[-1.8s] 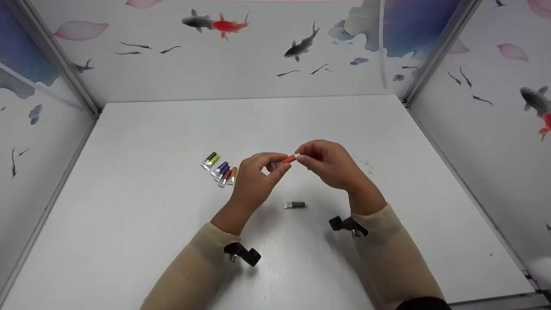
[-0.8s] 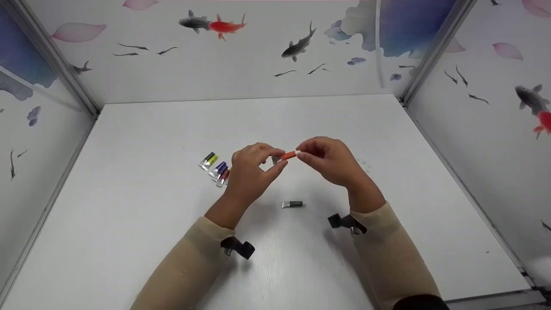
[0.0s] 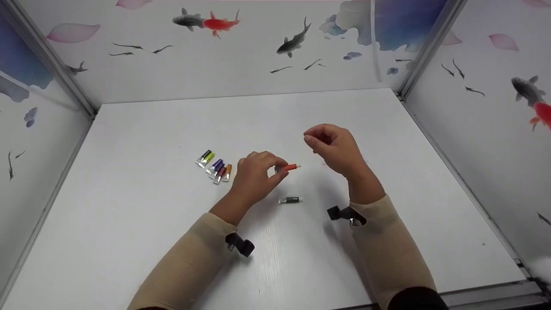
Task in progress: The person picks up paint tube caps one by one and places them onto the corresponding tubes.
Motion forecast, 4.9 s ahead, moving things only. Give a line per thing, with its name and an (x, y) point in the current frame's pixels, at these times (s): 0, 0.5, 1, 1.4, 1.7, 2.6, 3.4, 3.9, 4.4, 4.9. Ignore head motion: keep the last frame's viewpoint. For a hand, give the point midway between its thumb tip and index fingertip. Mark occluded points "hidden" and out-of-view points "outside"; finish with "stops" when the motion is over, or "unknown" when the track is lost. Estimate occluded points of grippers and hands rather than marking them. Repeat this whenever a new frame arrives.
orange paint tube: (288, 168) (289, 181) (290, 189) stops
ochre yellow paint tube: (227, 172) (227, 172) (227, 172) (227, 172) (227, 172) hidden (228, 168) (232, 171) (233, 168) (236, 164)
small white tube cap: (299, 165) (300, 179) (299, 189) stops
small white tube cap: hidden hidden hidden hidden hidden (347, 157) (349, 156) (350, 156) (348, 156) (338, 146)
left hand: (292, 170) (293, 182) (293, 189) (294, 191) (293, 191) (262, 166) (234, 170) (237, 172) (238, 170) (246, 164)
right hand: (308, 139) (309, 139) (312, 138) (329, 135) (344, 137) (353, 154) (355, 156) (355, 157) (353, 156) (343, 148)

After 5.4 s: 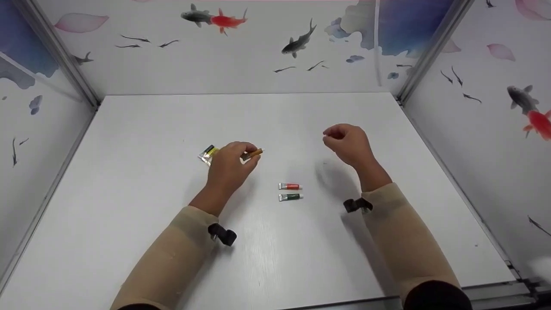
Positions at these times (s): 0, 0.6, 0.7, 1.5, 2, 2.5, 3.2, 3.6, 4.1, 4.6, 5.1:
ochre yellow paint tube: (252, 154) (266, 155) (267, 154) (274, 153) stops
small white tube cap: (325, 135) (310, 136) (309, 136) (293, 145) (290, 147) stops
left hand: (262, 154) (276, 155) (277, 156) (283, 154) stops
right hand: (328, 139) (313, 140) (312, 140) (297, 147) (294, 150) stops

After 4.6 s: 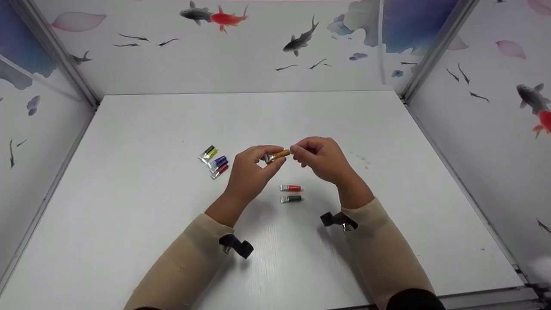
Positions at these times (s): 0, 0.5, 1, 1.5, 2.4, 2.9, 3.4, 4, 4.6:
ochre yellow paint tube: (279, 155) (279, 155) (278, 154) (279, 155) (278, 155) (278, 154) (279, 154) (278, 155) (286, 164)
small white tube cap: (292, 151) (292, 151) (291, 150) (292, 151) (291, 150) (291, 150) (292, 150) (290, 150) (298, 164)
left hand: (288, 156) (288, 156) (288, 155) (289, 156) (288, 156) (288, 155) (289, 155) (288, 156) (295, 165)
right hand: (296, 154) (296, 153) (296, 152) (295, 153) (295, 153) (295, 153) (294, 153) (295, 153) (304, 143)

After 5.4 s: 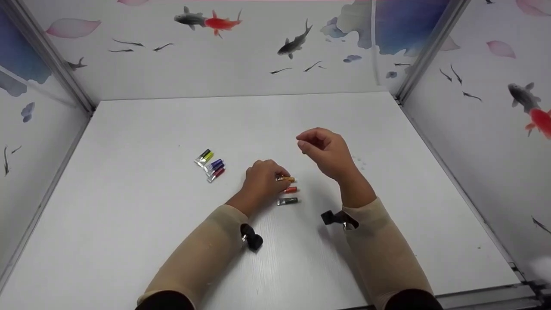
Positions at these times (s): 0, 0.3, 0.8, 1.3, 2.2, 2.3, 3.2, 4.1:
left hand: (294, 181) (293, 182) (295, 183) (277, 171) (232, 167) (229, 169) (224, 174) (227, 167)
right hand: (302, 143) (303, 142) (304, 143) (308, 139) (337, 140) (340, 142) (365, 166) (357, 159)

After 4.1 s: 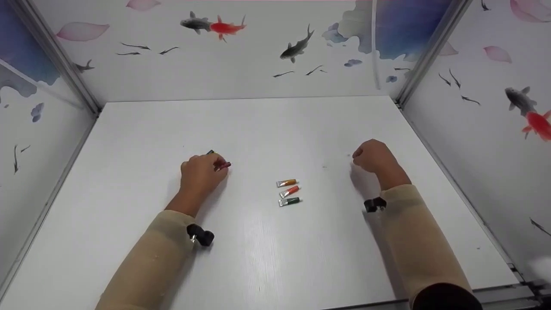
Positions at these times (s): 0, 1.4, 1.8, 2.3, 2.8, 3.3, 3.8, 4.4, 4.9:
dark red paint tube: (222, 166) (247, 155) (259, 155) (264, 154) (270, 153) (273, 154) stops
small white tube cap: (353, 159) (321, 135) (313, 136) (303, 140) (294, 146) (290, 149) (288, 151) stops
left hand: (230, 168) (257, 155) (268, 155) (273, 154) (280, 153) (283, 154) stops
right hand: (357, 160) (324, 137) (316, 138) (306, 143) (298, 149) (293, 152) stops

